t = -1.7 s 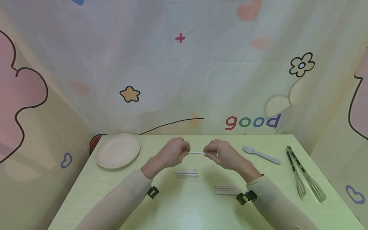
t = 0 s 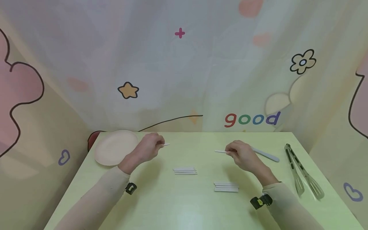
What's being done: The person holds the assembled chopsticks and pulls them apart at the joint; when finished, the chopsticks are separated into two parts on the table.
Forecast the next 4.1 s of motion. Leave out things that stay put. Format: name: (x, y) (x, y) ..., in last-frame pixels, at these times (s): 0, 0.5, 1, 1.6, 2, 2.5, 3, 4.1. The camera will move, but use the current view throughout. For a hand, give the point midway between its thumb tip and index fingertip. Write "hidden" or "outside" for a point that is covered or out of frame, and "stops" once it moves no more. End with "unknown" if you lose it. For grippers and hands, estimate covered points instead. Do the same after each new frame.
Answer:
white chopstick half (thin tip section): (164, 145) (169, 146) (174, 149) (178, 153) (181, 156) (183, 159) (187, 162) (189, 166)
white chopstick half (thick handle section): (224, 152) (222, 156) (223, 159) (223, 167) (222, 171) (222, 175) (222, 178) (222, 181)
left hand: (168, 144) (172, 144) (176, 147) (180, 152) (182, 154) (185, 156) (188, 159) (190, 162)
right hand: (225, 150) (224, 153) (225, 157) (224, 164) (224, 168) (224, 172) (224, 173) (223, 176)

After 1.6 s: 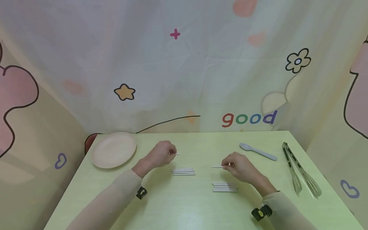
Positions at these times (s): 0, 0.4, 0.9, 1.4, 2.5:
white chopstick half (thin tip section): (176, 154) (178, 157) (181, 159) (185, 163) (187, 167)
white chopstick half (thick handle section): (221, 167) (220, 171) (220, 175) (220, 178) (220, 182)
left hand: (178, 152) (180, 155) (183, 157) (186, 159) (188, 163)
right hand: (222, 164) (222, 168) (222, 172) (222, 173) (222, 176)

